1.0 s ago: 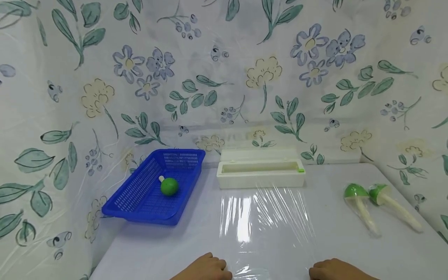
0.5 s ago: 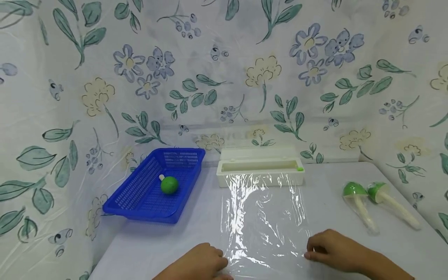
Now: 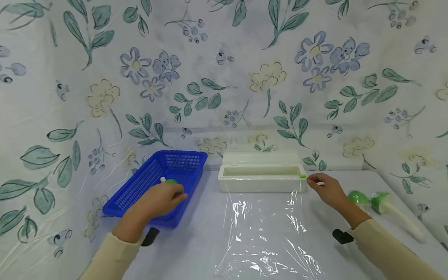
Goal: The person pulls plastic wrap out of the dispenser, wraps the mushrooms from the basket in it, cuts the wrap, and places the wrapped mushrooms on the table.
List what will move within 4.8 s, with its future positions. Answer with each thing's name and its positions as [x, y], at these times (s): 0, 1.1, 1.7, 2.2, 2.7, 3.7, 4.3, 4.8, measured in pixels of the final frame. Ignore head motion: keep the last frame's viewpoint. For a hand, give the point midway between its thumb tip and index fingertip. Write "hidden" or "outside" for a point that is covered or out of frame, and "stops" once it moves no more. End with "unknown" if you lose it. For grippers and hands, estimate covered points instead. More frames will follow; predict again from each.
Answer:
green-capped toy mushroom: [170, 182] [170, 182] [174, 188] [174, 183] [179, 167] [248, 196] [280, 229] [285, 238]
left hand: [175, 199] [153, 182] [158, 189] [156, 186] [162, 170] [226, 198] [253, 228] [258, 237]

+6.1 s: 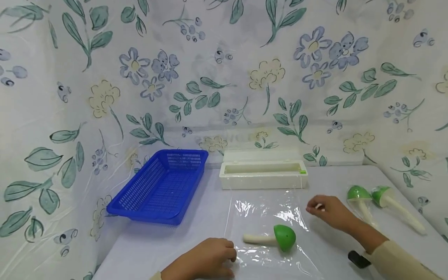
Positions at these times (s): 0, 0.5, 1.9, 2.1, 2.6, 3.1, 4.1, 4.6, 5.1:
green-capped toy mushroom: [274, 239] [274, 239] [274, 239] [274, 239] [273, 219] [274, 215] [268, 198] [268, 196] [267, 193]
clear plastic wrap sheet: [268, 228] [268, 222] [267, 210] [266, 207] [264, 206] [265, 206] [263, 198] [262, 197] [261, 195]
left hand: [222, 265] [218, 264] [217, 218] [215, 219] [224, 224] [226, 223] [223, 205] [220, 197] [218, 194]
right hand: [293, 207] [298, 267] [288, 210] [289, 208] [280, 214] [275, 220] [275, 196] [278, 191] [277, 190]

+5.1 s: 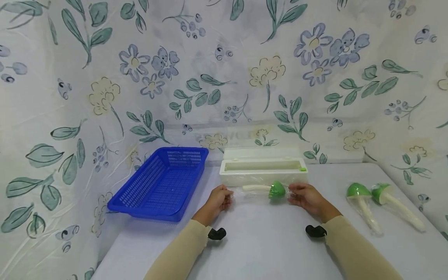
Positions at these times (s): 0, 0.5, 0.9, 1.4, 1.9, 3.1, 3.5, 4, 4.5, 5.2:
clear plastic wrap sheet: [261, 191] [263, 188] [261, 190] [264, 190] [268, 181] stops
green sliding cutter on the wrap dispenser: [303, 170] [303, 170] [303, 170] [303, 170] [303, 170] hidden hidden hidden hidden [263, 171]
left hand: [219, 191] [218, 190] [219, 191] [220, 194] [223, 177] [293, 170] [290, 169] [288, 170] [278, 170] [252, 171]
right hand: [277, 188] [271, 189] [273, 185] [273, 187] [293, 174] [285, 171] stops

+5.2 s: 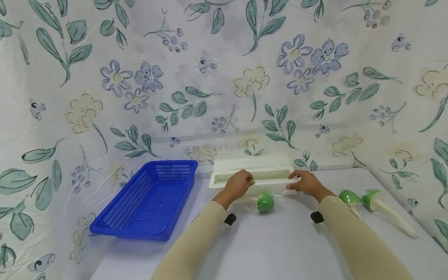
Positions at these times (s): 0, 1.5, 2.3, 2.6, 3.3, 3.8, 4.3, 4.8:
green-capped toy mushroom: [257, 201] [257, 201] [257, 201] [257, 201] [257, 201] [253, 211] [252, 209] [252, 208]
clear plastic wrap sheet: [253, 201] [253, 201] [253, 201] [253, 201] [253, 201] [238, 216] stops
green sliding cutter on the wrap dispenser: [253, 181] [212, 186] [212, 185] hidden hidden hidden [212, 184] [212, 184]
left hand: [242, 181] [201, 185] [201, 184] [210, 183] [213, 187] [210, 189] [212, 202] [231, 218]
right hand: [275, 182] [275, 182] [275, 182] [274, 179] [264, 187] [248, 210] [246, 205] [244, 201]

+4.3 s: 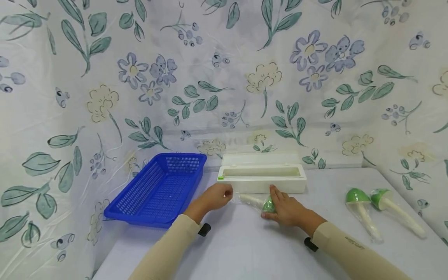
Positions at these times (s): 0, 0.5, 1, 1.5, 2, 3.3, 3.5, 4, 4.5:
green-capped toy mushroom: [260, 203] [260, 202] [258, 199] [265, 197] [267, 196] [262, 201] [264, 202] [265, 198] [266, 198]
clear plastic wrap sheet: [255, 202] [258, 203] [255, 200] [262, 197] [265, 197] [261, 202] [263, 202] [264, 199] [265, 199]
left hand: [220, 195] [238, 211] [235, 195] [238, 191] [245, 192] [244, 205] [248, 210] stops
right hand: [254, 200] [252, 195] [251, 203] [261, 180] [260, 180] [251, 184] [250, 186] [255, 183] [257, 179]

